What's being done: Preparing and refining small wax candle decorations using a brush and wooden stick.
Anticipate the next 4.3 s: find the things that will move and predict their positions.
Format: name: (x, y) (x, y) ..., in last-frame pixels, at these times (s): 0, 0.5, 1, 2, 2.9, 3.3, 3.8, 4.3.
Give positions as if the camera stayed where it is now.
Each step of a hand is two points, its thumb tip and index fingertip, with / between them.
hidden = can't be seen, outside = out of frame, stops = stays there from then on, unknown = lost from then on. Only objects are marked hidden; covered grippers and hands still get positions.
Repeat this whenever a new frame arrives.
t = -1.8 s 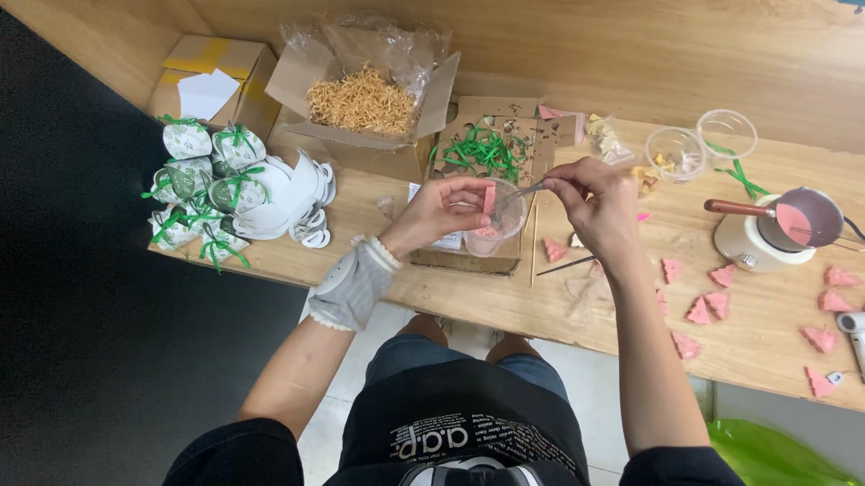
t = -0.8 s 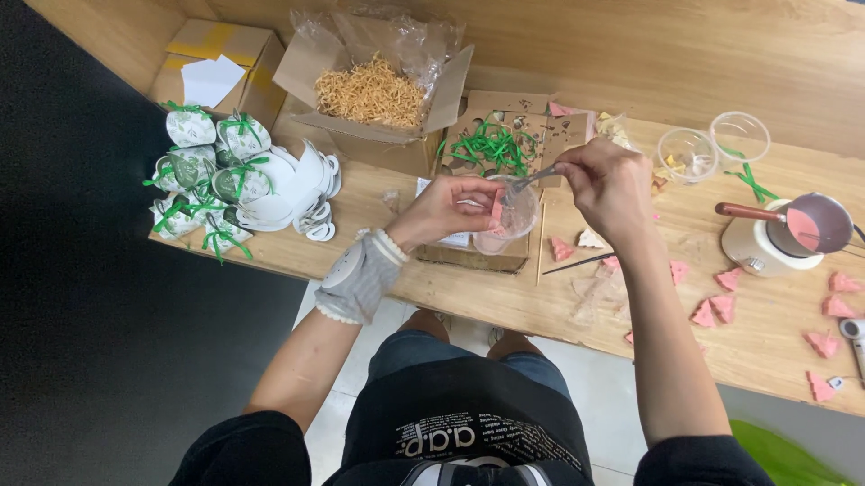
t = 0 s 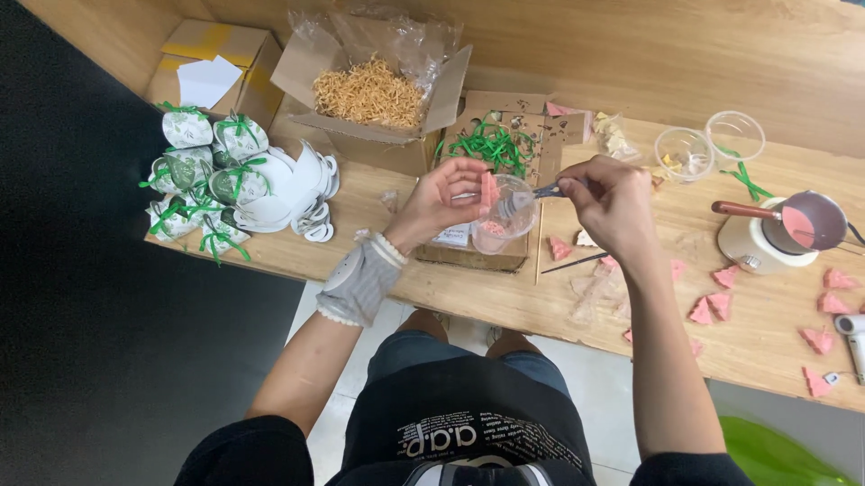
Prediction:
small metal scraper: (543, 193) (535, 194) (534, 191) (524, 191) (528, 194) (552, 185) (559, 208) (559, 210)
left hand: (483, 212)/(486, 170) (487, 211)/(491, 168) (486, 211)/(491, 172) (484, 188)/(498, 180) (490, 187)/(496, 176) (487, 188)/(492, 179) (498, 206)/(499, 194) (506, 206)/(507, 192)
right hand: (563, 184)/(563, 177) (569, 181)/(569, 177) (568, 179)/(569, 177) (558, 174)/(559, 171) (565, 181)/(566, 182) (589, 178)/(594, 177) (587, 200)/(587, 197) (576, 198)/(576, 196)

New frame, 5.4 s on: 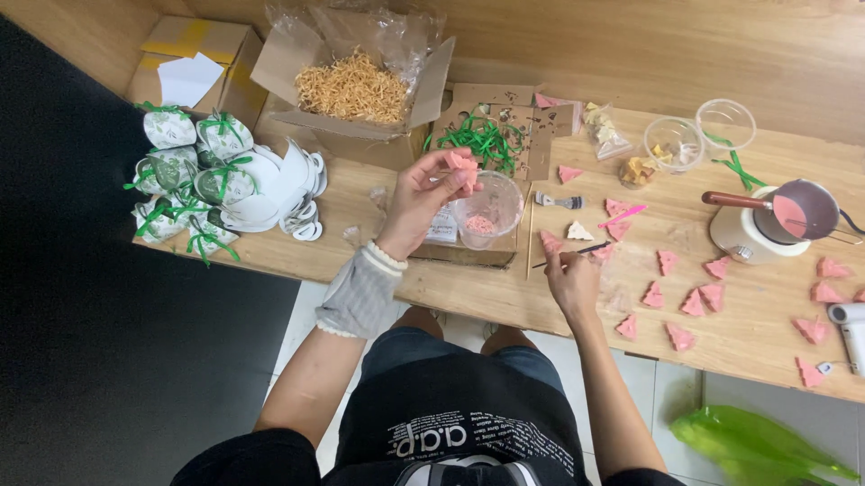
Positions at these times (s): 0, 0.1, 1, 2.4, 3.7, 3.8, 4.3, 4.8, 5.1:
pink tree-shaped wax piece: (462, 169) (447, 167) (479, 191) (485, 192) (487, 194) (486, 185) (483, 182) (464, 171) (425, 194)
thin black brush: (573, 254) (572, 254) (646, 228) (548, 197) (570, 172) (571, 179) (583, 174) (613, 175) (611, 203)
left hand: (462, 175)/(467, 156) (445, 171)/(451, 154) (466, 172)/(488, 179) (469, 170)/(487, 172) (488, 209)/(492, 151) (487, 210)/(492, 152) (489, 210)/(495, 153) (464, 185)/(468, 140) (411, 192)/(422, 163)
right hand: (548, 248)/(551, 271) (552, 261)/(558, 264) (672, 225)/(673, 221) (601, 172)/(592, 166) (626, 150)/(613, 143) (607, 150)/(597, 148) (620, 150)/(605, 149) (640, 133)/(625, 139) (517, 183)/(521, 184)

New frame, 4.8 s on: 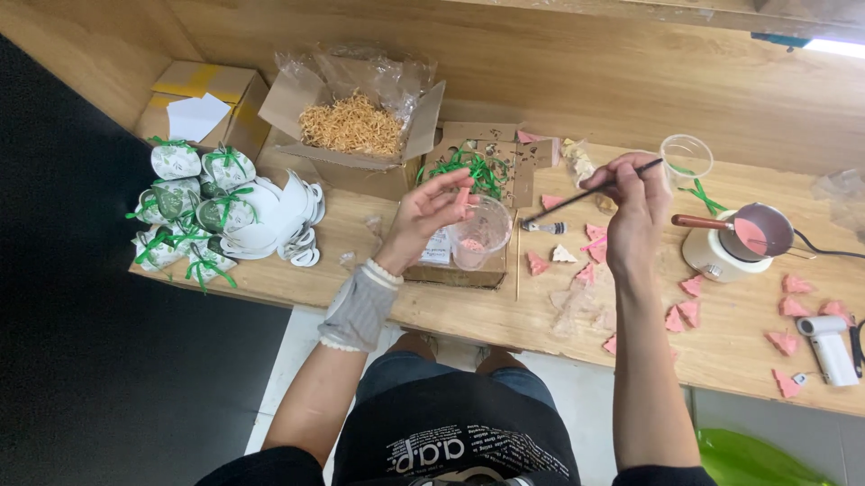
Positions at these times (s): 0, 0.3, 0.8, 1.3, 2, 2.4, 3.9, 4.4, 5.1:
pink tree-shaped wax piece: (462, 198) (427, 221) (434, 257) (505, 263) (545, 261) (554, 263) stops
thin black brush: (593, 190) (594, 217) (595, 252) (595, 278) (640, 279) (610, 290) (620, 288) (624, 278) (624, 269)
clear plastic cup with pink wax shavings: (480, 234) (480, 231) (564, 279) (556, 289) stops
left hand: (462, 210)/(465, 171) (414, 218)/(423, 192) (419, 256)/(431, 238) (495, 260)/(509, 243) (530, 241)/(551, 254) (541, 247)/(554, 256) (542, 243)/(557, 261) (548, 253)/(570, 257) (545, 244)/(565, 248)
right hand: (617, 164)/(604, 169) (509, 210)/(513, 212) (591, 273)/(587, 274) (565, 281)/(592, 277) (665, 259)/(634, 274) (625, 291)/(610, 292) (629, 283)/(618, 289) (636, 274)/(621, 277) (634, 267)/(621, 270)

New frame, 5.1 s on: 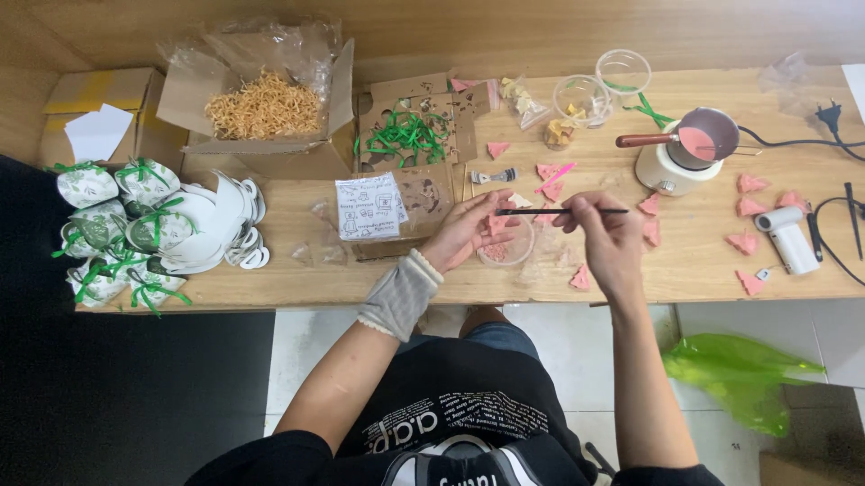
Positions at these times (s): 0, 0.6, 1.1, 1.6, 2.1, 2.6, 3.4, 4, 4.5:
pink tree-shaped wax piece: (496, 221) (498, 215) (511, 223) (685, 273) (691, 271) (700, 268) stops
thin black brush: (562, 211) (566, 232) (551, 188) (728, 271) (661, 240) (687, 246) stops
left hand: (489, 196)/(511, 195) (486, 192)/(509, 192) (488, 200)/(515, 202) (514, 226)/(514, 218) (515, 236)/(514, 231) (508, 219)/(516, 185) (507, 199)/(562, 175) (477, 190)/(474, 129) (475, 182)/(478, 128)
right hand: (577, 203)/(565, 209) (580, 224)/(570, 227) (505, 247)/(519, 212) (671, 282)/(694, 272) (662, 257)/(679, 244) (525, 196)/(511, 160) (554, 185)/(545, 136) unknown

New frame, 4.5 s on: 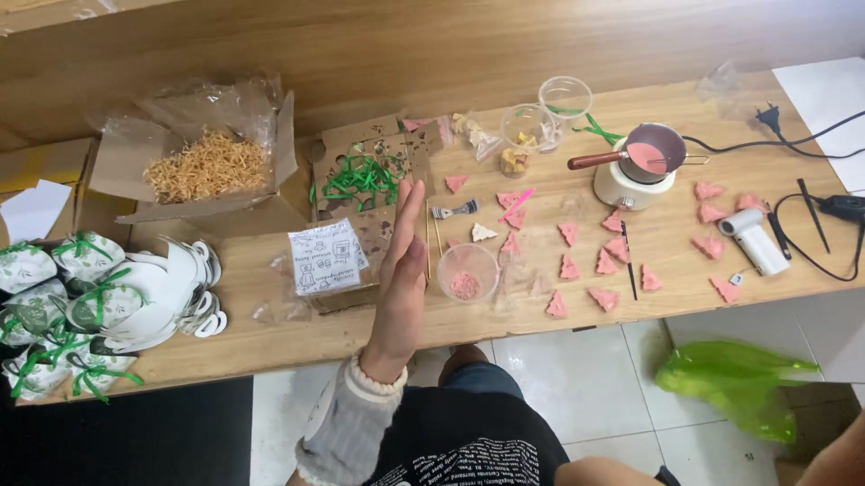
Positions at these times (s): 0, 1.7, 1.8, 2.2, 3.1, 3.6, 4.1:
pink wax tree in a clear mold: (711, 212) (711, 212) (711, 212) (711, 212) (711, 212) (482, 214) (349, 322)

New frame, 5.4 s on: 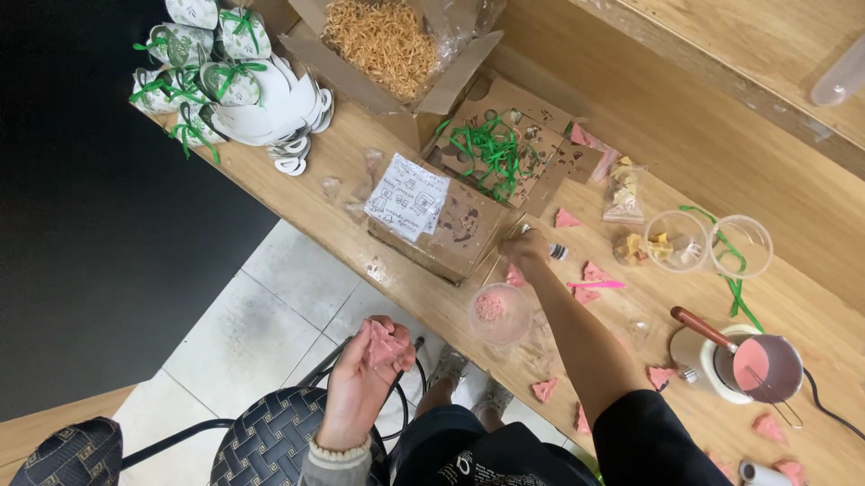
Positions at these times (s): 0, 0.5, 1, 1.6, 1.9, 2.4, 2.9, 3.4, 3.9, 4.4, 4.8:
pink wax tree in a clear mold: (385, 346) (592, 379) hidden hidden hidden hidden hidden hidden hidden outside outside
thin wooden stick: (506, 257) (596, 253) outside outside outside outside (584, 485) (632, 472) (649, 433) (632, 441) (641, 436)
left hand: (363, 323)/(385, 335) (468, 282)/(491, 275) (688, 329)/(708, 291) (733, 354)/(735, 320) (681, 340)/(698, 302) (556, 335)/(592, 296) (533, 303)/(575, 284) (544, 284)/(587, 280) (556, 302)/(595, 294) (557, 307)/(595, 294) (553, 321)/(599, 294)
right hand: (501, 245)/(515, 246) (612, 234)/(606, 238) outside/(855, 394) (808, 405)/(814, 396) (738, 386)/(738, 376) (603, 381)/(610, 376) (560, 363)/(565, 355) (587, 362)/(591, 349) (602, 339)/(605, 348) (595, 350)/(600, 358) (604, 346)/(599, 351)

